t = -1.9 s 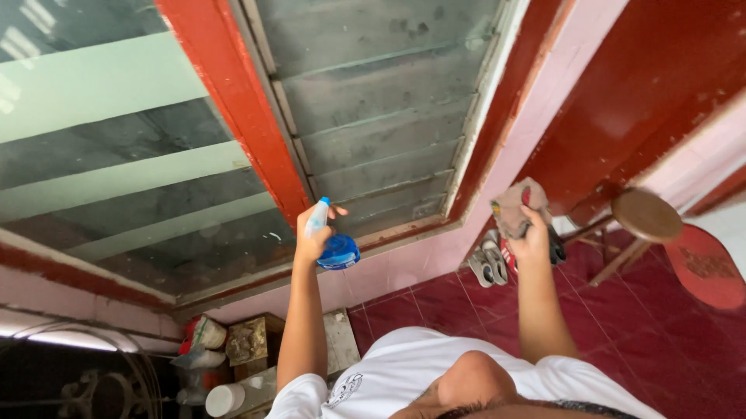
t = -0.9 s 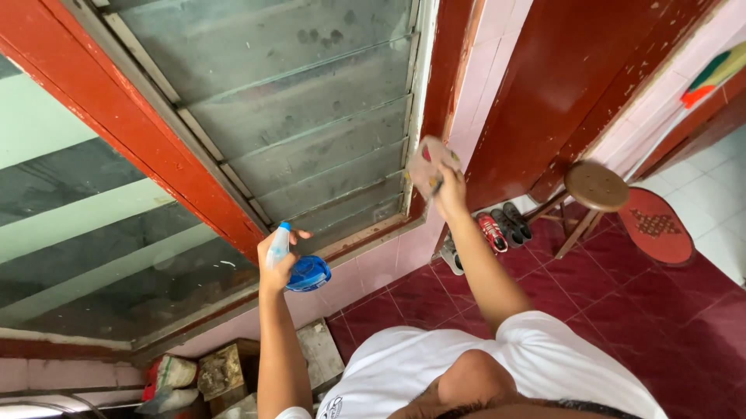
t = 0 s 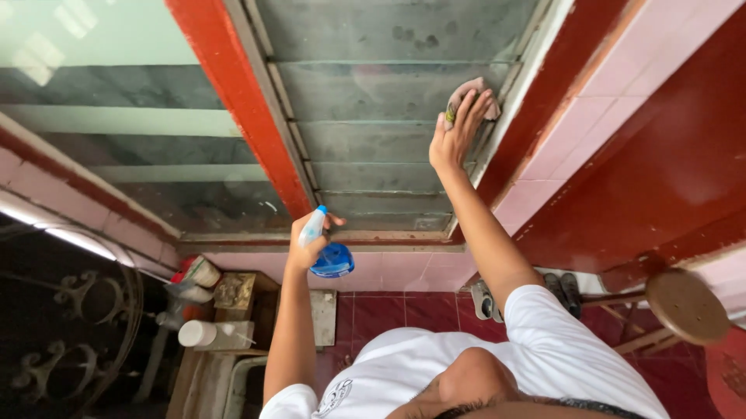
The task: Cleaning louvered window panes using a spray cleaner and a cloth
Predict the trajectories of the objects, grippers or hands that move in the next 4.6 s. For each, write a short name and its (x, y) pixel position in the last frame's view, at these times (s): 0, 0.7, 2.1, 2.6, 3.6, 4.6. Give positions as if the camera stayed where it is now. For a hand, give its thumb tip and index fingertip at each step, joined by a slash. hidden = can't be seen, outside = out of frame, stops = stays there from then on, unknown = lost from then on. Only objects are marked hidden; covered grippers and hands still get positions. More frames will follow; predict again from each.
blue spray bottle: (326, 250) (301, 240) (397, 229) (338, 238) (269, 244) (321, 239)
pinkish-beige patterned cloth: (472, 100) (319, 97) (520, 245) (502, 221) (319, 148) (458, 150)
left hand: (326, 237)/(326, 229) (304, 227)/(303, 221) (402, 218)/(408, 215) (337, 223)/(339, 221) (272, 234)/(275, 227) (321, 231)/(324, 224)
right hand: (438, 112)/(467, 90) (311, 126)/(294, 98) (533, 235)/(528, 241) (511, 214)/(509, 219) (312, 154)/(301, 137) (445, 164)/(433, 158)

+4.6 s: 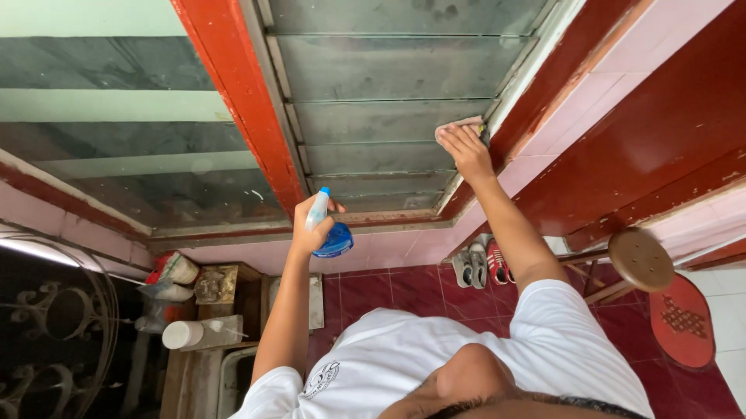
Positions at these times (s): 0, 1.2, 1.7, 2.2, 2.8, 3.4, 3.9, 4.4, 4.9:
blue spray bottle: (330, 232) (295, 240) (276, 237) (275, 227) (292, 232) (275, 217) (276, 231) stops
pinkish-beige patterned cloth: (460, 129) (339, 111) (398, 121) (311, 123) (457, 132) (303, 144) (428, 134) (337, 140) (444, 135)
left hand: (329, 223)/(333, 215) (296, 230)/(298, 224) (276, 226)/(278, 219) (279, 218)/(280, 212) (296, 220)/(300, 214) (277, 203)/(276, 197) (278, 219)/(279, 212) (285, 221)/(285, 216) (285, 222)/(285, 216)
right hand: (447, 144)/(435, 138) (334, 121)/(332, 103) (380, 126)/(372, 113) (308, 132)/(303, 117) (446, 135)/(458, 118) (305, 150)/(292, 142) (424, 128)/(433, 122) (334, 149)/(330, 138) (435, 129)/(448, 123)

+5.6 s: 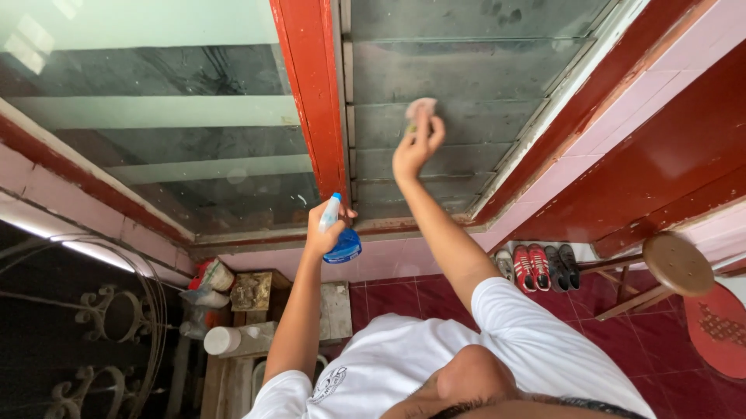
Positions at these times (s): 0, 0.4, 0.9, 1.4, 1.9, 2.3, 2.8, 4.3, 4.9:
blue spray bottle: (339, 237) (340, 236) (338, 241) (339, 242) (340, 241) (346, 230) (347, 228) (362, 247) (354, 230)
pinkish-beige patterned cloth: (420, 114) (364, 122) (485, 120) (369, 118) (505, 113) (498, 118) (364, 135) (365, 150) (490, 142)
left hand: (342, 225)/(344, 220) (343, 225)/(345, 220) (344, 228)/(344, 222) (343, 230)/(345, 224) (344, 229)/(345, 223) (351, 220)/(352, 214) (350, 216)/(353, 210) (359, 235)/(360, 229) (355, 220)/(356, 214)
right hand: (421, 126)/(429, 111) (371, 130)/(365, 115) (477, 127)/(489, 113) (373, 129)/(370, 110) (494, 120)/(512, 104) (487, 125)/(505, 115) (360, 139)/(355, 133) (367, 153)/(365, 148) (490, 145)/(495, 133)

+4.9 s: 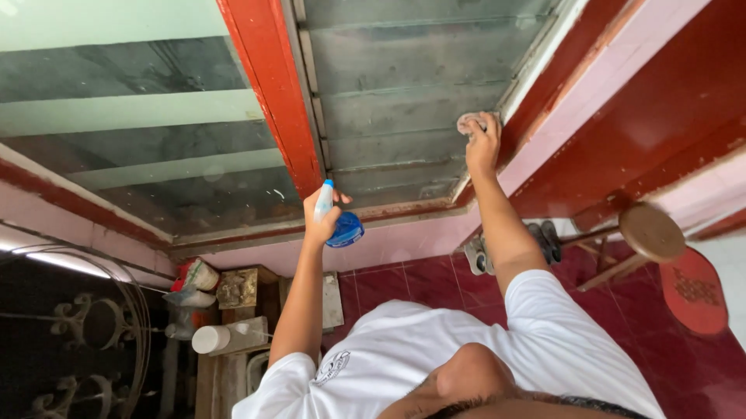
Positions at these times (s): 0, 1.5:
blue spray bottle: (338, 221) (405, 244)
pinkish-beige patterned cloth: (471, 123) (523, 218)
left hand: (339, 211)/(339, 205) (403, 231)/(406, 224)
right hand: (471, 126)/(475, 114) (521, 218)/(519, 207)

